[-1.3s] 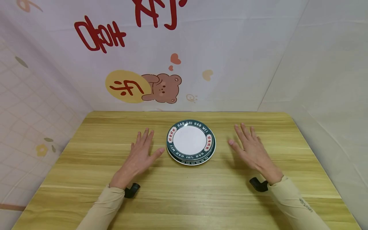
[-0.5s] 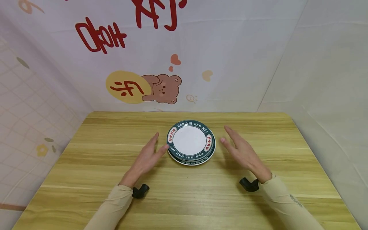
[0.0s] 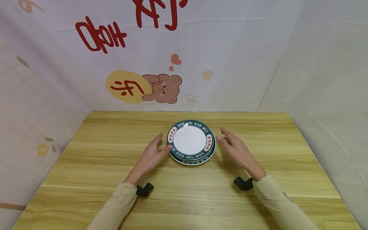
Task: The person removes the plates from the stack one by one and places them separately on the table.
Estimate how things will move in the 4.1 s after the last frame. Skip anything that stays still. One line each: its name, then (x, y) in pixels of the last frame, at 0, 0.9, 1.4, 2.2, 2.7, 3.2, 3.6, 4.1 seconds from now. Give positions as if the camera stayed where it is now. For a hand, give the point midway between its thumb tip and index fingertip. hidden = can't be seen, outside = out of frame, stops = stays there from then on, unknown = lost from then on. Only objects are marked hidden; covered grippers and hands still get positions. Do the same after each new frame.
left hand: (166, 139) (170, 140) stops
right hand: (221, 132) (217, 134) (216, 134) (215, 138) stops

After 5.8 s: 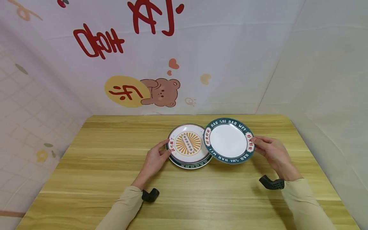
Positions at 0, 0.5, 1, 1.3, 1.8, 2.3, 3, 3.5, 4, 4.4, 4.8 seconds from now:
white plate with green lettered rim: (229, 141) (239, 141) (248, 142) (253, 142) (258, 140) (262, 140) (261, 142) stops
right hand: (253, 139) (264, 139) (273, 139) (277, 139) (282, 137) (285, 137) (283, 139) (282, 140) (278, 139) (284, 137) (287, 137)

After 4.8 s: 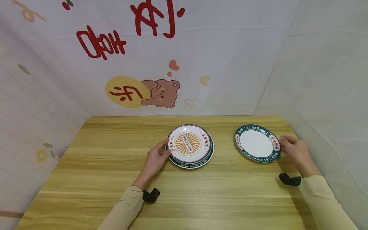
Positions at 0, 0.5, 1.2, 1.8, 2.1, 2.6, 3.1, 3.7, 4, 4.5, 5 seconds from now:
right hand: (283, 137) (277, 133) (248, 134) (228, 136) (221, 136) (214, 137) (212, 138) (211, 137) (210, 138) (211, 140) (213, 140)

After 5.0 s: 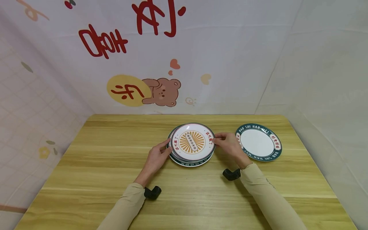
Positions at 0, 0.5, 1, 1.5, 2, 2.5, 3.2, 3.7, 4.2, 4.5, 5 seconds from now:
white plate with orange sunburst: (193, 142) (194, 142) (196, 142) (201, 143) (209, 145) (216, 147) (230, 155) (239, 162) (248, 168) (254, 171) (263, 177)
right hand: (214, 139) (214, 139) (217, 139) (224, 140) (233, 142) (241, 145) (255, 152) (264, 158) (274, 163) (279, 166) (287, 170)

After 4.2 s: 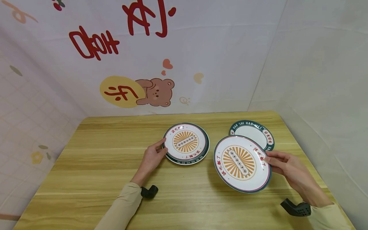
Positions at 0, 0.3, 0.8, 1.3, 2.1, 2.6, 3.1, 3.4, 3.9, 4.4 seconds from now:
white plate with orange sunburst: (242, 164) (248, 166) (256, 171) (262, 175) (268, 180) (271, 183) (272, 186) stops
right hand: (267, 157) (272, 160) (279, 164) (286, 167) (291, 172) (292, 174) (293, 175) (293, 176) (293, 175) (296, 170)

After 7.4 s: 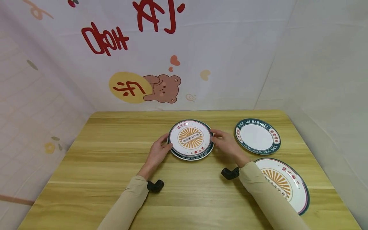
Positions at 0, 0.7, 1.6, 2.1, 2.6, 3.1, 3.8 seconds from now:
white plate with orange sunburst: (190, 138) (190, 138) (188, 138) (187, 138) (183, 139) (181, 137) (177, 135)
left hand: (171, 139) (171, 140) (168, 139) (167, 141) (163, 140) (162, 140) (155, 139)

